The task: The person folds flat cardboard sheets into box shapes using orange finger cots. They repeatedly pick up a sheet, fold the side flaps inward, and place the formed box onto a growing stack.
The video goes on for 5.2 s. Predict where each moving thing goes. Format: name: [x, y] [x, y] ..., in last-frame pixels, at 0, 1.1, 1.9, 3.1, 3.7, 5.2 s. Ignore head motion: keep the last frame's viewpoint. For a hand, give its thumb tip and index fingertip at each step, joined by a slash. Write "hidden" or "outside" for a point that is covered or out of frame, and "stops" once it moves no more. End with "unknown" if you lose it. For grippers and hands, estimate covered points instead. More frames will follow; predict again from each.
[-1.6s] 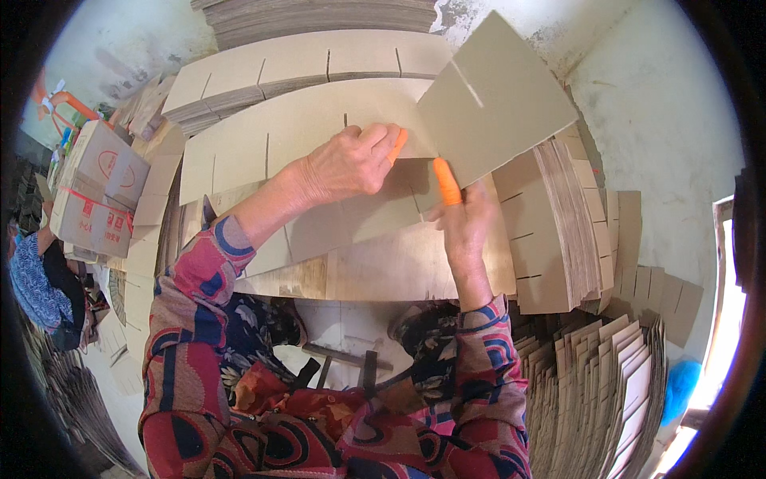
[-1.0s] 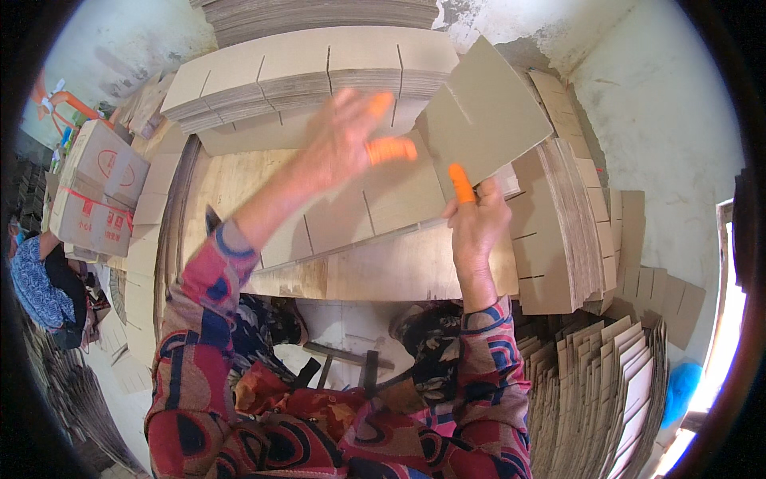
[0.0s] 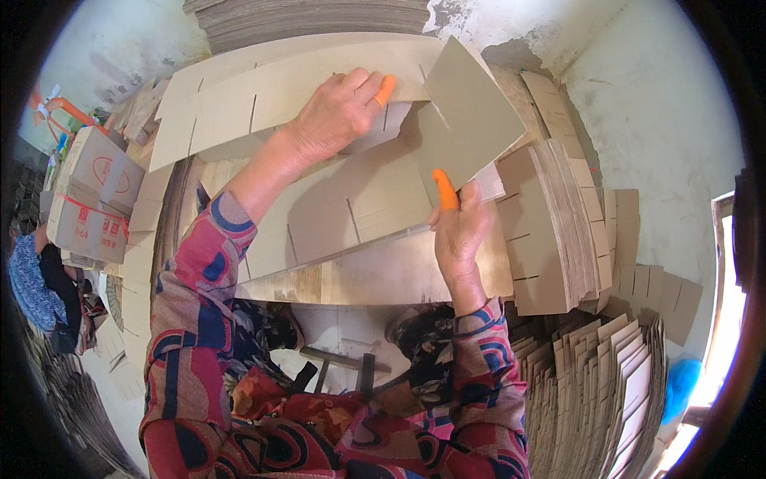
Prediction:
short slotted cardboard strip: [467, 120] [412, 208] [424, 214] stops
long slotted cardboard strip: [341, 251] [328, 280] [308, 277] [300, 273] [341, 258] [341, 258]
long slotted cardboard strip: [341, 210] [289, 321] [255, 321] [255, 321] [260, 257] [262, 228]
long slotted cardboard strip: [287, 98] [262, 236] [264, 254] [264, 254] [264, 254] [266, 202]
short slotted cardboard strip: hidden hidden [538, 220] [412, 271] [383, 251] [353, 247]
left hand: [359, 113]/[389, 82] [349, 259]/[342, 199] [325, 316]/[314, 269] [336, 280]/[345, 273] [309, 227]/[314, 222] [295, 178]/[303, 169]
right hand: [440, 184]/[448, 188] [434, 183]/[438, 175] [553, 250]/[575, 238] [459, 264]/[480, 207] [437, 266]/[451, 215] [399, 259]/[386, 223]

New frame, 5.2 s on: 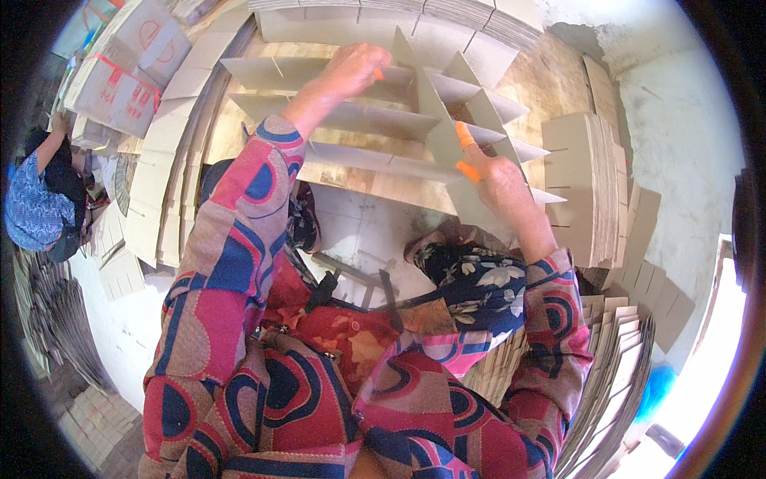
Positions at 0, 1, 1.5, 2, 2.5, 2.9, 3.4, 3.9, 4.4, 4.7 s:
long slotted cardboard strip: [347, 77] [313, 68] [313, 68] [313, 68] [313, 68] [313, 68] [313, 68] [313, 68] [341, 68] [338, 73]
short slotted cardboard strip: [440, 132] [343, 101] stops
short slotted cardboard strip: hidden [574, 180] [617, 167] [447, 111] [414, 103] [407, 91] [383, 101] [379, 101] [379, 100] [372, 109]
left hand: [372, 69]/[384, 62] [353, 135]/[358, 95] [379, 438]/[423, 428] outside [381, 271]/[388, 237] [352, 158]/[355, 149] [355, 158]/[356, 156] [358, 149]/[357, 145] [312, 63]/[319, 54] [307, 67]/[310, 63]
right hand: [466, 163]/[465, 125] [574, 223]/[589, 216] [609, 215]/[620, 210] [483, 154]/[510, 99] [450, 143]/[470, 86] [446, 131]/[462, 76] [436, 145]/[423, 95] [411, 142]/[408, 101] [414, 155]/[407, 119] [409, 156]/[401, 133]

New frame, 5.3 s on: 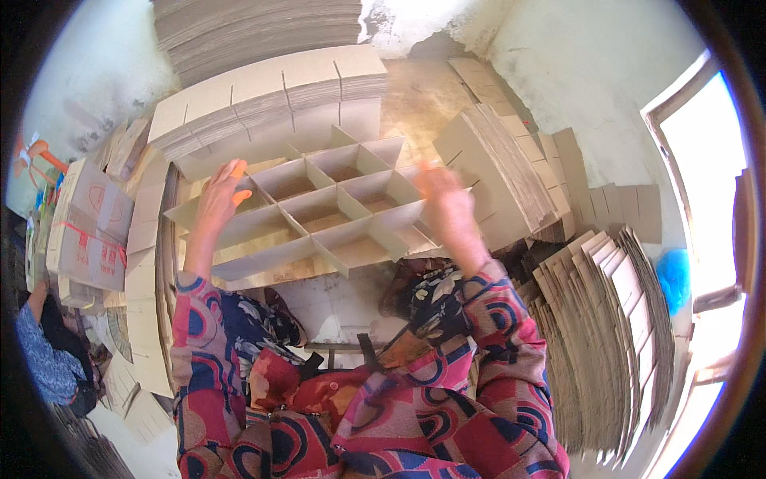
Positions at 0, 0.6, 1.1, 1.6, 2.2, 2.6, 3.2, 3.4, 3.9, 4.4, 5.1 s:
long slotted cardboard strip: [329, 239] [329, 239] [329, 239] [306, 245] [307, 253] [303, 254] [301, 257] [299, 260] [309, 249] [314, 230] [115, 222]
short slotted cardboard strip: [485, 174] [485, 174] [505, 145] [261, 186] [238, 203] [236, 205] [240, 217] [241, 219] [231, 218] hidden hidden
left hand: [245, 192]/[243, 163] [232, 249]/[220, 226] [234, 259]/[217, 240] [250, 267]/[239, 253] [249, 258]/[246, 256] [248, 255]/[246, 256] [250, 254]/[248, 253] [253, 252]/[248, 248] [255, 254]/[243, 234] [264, 225]/[255, 178] [122, 281]/[105, 266]
right hand: [429, 190]/[424, 175] [520, 204]/[521, 200] [522, 180]/[530, 165] [315, 222]/[307, 184] [266, 229]/[253, 191] [268, 228]/[255, 196] [266, 231]/[253, 212] [264, 231]/[251, 216] [271, 238]/[274, 208] [327, 199]/[333, 159] [451, 159]/[452, 137]

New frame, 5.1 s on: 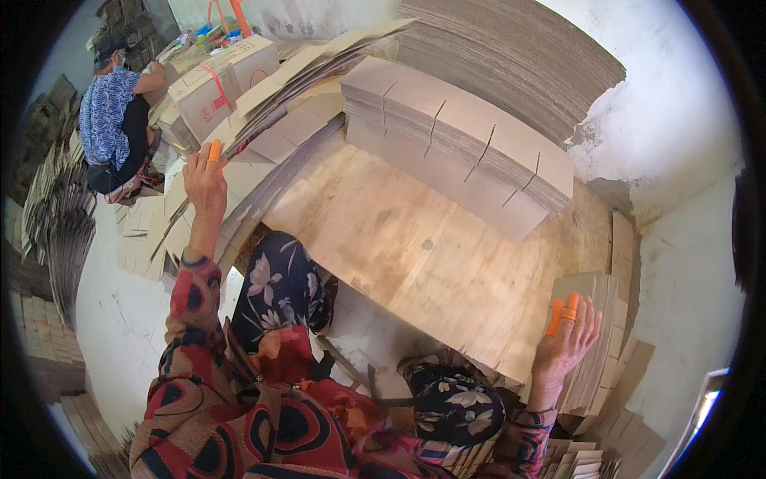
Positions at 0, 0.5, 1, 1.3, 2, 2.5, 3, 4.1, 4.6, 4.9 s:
long slotted cardboard strip: [257, 120] [242, 169] [242, 169] [242, 169] hidden hidden hidden hidden hidden hidden
short slotted cardboard strip: [569, 335] [569, 335] [569, 335] [571, 337] [616, 331] [605, 307] [604, 327] [611, 235] [591, 241] [581, 244]
long slotted cardboard strip: [461, 120] [461, 120] [461, 120] [461, 120] [468, 120] [472, 125] [478, 129] [434, 198] [422, 239] [445, 248]
left hand: [225, 168]/[220, 145] [316, 198]/[299, 173] [424, 163]/[423, 131] [488, 162]/[491, 128] [485, 148]/[487, 143] [488, 148]/[487, 145] [491, 150]/[501, 144] [483, 256]/[493, 246] [486, 299]/[502, 274] [506, 168]/[505, 145]
right hand: [560, 312]/[576, 297] [562, 369]/[589, 363] [574, 365]/[587, 358] [578, 365]/[584, 369] [605, 375]/[604, 376] [600, 348]/[595, 350] [596, 359]/[596, 357] [540, 288]/[555, 272] [537, 281]/[537, 277] [524, 287]/[522, 286]

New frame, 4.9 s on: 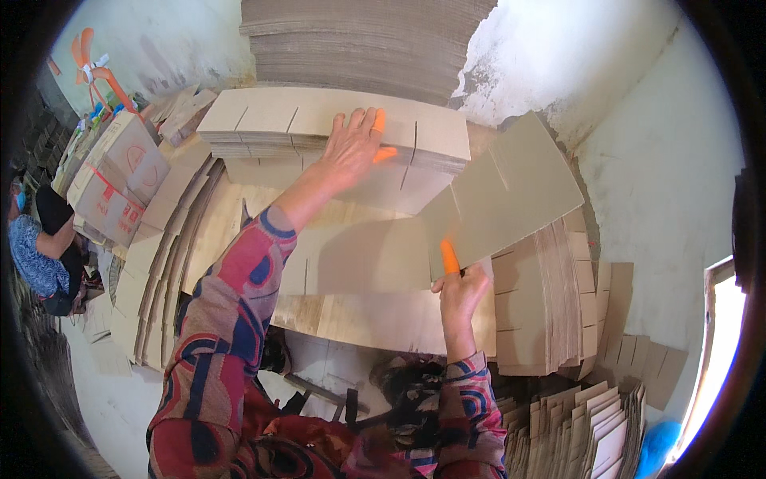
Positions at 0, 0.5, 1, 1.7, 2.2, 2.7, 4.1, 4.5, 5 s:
short slotted cardboard strip: [500, 198] [500, 192] [506, 190] [502, 203] [483, 202] [480, 199] [434, 274] [406, 249] [406, 249]
long slotted cardboard strip: [347, 257] [348, 257] [364, 265] hidden hidden hidden [424, 368] [378, 386] [378, 386]
long slotted cardboard strip: [329, 114] [334, 120] [338, 166] [348, 241] [369, 256] [367, 259] [385, 291] [331, 290] [331, 290]
long slotted cardboard strip: hidden hidden [343, 115] [343, 115] [337, 118] [339, 117] [329, 228] [312, 228] [312, 228]
left hand: [387, 148]/[379, 124] [378, 151]/[387, 139] [394, 195]/[417, 169] [428, 284]/[430, 240] [364, 147]/[374, 137] [387, 133]/[392, 127] [369, 226]/[381, 219] [358, 248]/[358, 217] [407, 320]/[409, 263]
right hand: [451, 266]/[449, 265] [444, 259]/[443, 258] [450, 265]/[450, 253] [466, 252]/[476, 263] [460, 269]/[463, 251] [457, 260]/[459, 250] [420, 247]/[417, 243] [484, 259]/[488, 247] [540, 322]/[559, 305]

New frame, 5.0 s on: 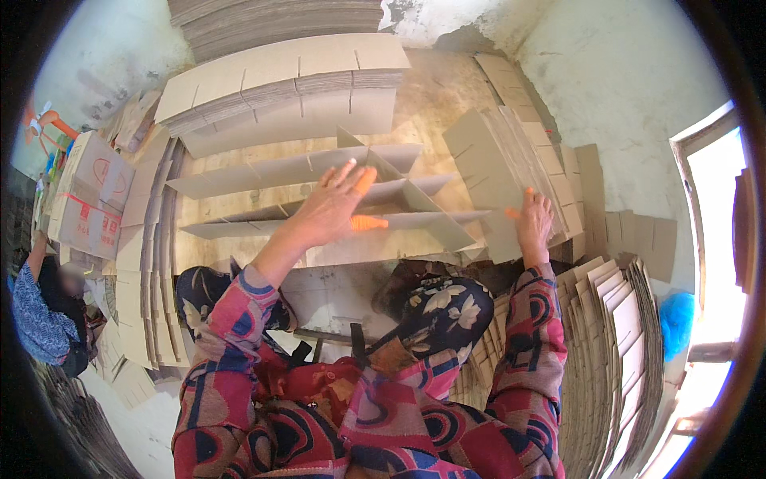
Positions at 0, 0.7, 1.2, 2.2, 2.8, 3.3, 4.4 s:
long slotted cardboard strip: [359, 248] [326, 243] [319, 255] [316, 244] [323, 235] [324, 235] [316, 235]
short slotted cardboard strip: [491, 174] [403, 135] [364, 163] [347, 178] [341, 175] [339, 178] [345, 183]
left hand: [383, 221]/[369, 168] [308, 243]/[298, 236] [314, 249]/[311, 236] [315, 241]/[313, 236] [315, 240]/[311, 235] [318, 242]/[304, 234] [330, 201]/[329, 197]
right hand: [515, 209]/[529, 189] [456, 195]/[470, 145] [419, 208]/[408, 166] [392, 210]/[379, 171] [390, 215]/[368, 168] stops

